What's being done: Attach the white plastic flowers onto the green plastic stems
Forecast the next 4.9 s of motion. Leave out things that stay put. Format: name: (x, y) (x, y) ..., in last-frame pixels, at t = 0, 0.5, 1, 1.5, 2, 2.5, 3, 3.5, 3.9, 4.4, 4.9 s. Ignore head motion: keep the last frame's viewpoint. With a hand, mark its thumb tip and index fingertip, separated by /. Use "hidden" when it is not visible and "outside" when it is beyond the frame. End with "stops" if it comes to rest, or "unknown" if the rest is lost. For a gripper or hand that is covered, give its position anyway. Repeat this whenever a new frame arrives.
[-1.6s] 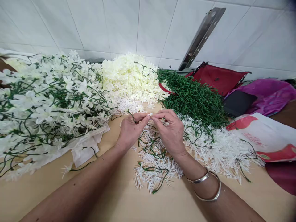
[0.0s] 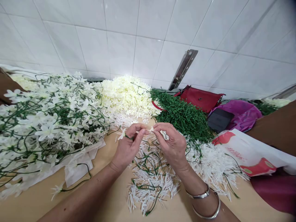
green plastic stem with one white blossom: (129, 138) (138, 132) (135, 145) (125, 151) (126, 156) (127, 158) (128, 160) (132, 162) stops
small white plastic flower: (153, 129) (159, 135) (161, 142) (154, 140) (148, 143) (149, 145) (146, 148) (145, 149) stops
left hand: (144, 130)/(146, 130) (126, 105)/(138, 107) (151, 139)/(161, 140) (137, 141)/(142, 144) (140, 147)/(145, 154) (141, 150)/(145, 155) (142, 151)/(145, 156) (141, 151)/(143, 158) (141, 151)/(143, 160) (141, 150)/(140, 160) (141, 150)/(140, 160)
right hand: (156, 130)/(154, 134) (157, 134)/(157, 136) (157, 145)/(162, 147) (151, 140)/(156, 142) (148, 143)/(149, 145) (147, 146)/(149, 146) (142, 149)/(146, 150) (141, 149)/(145, 152) (141, 148)/(144, 152) stops

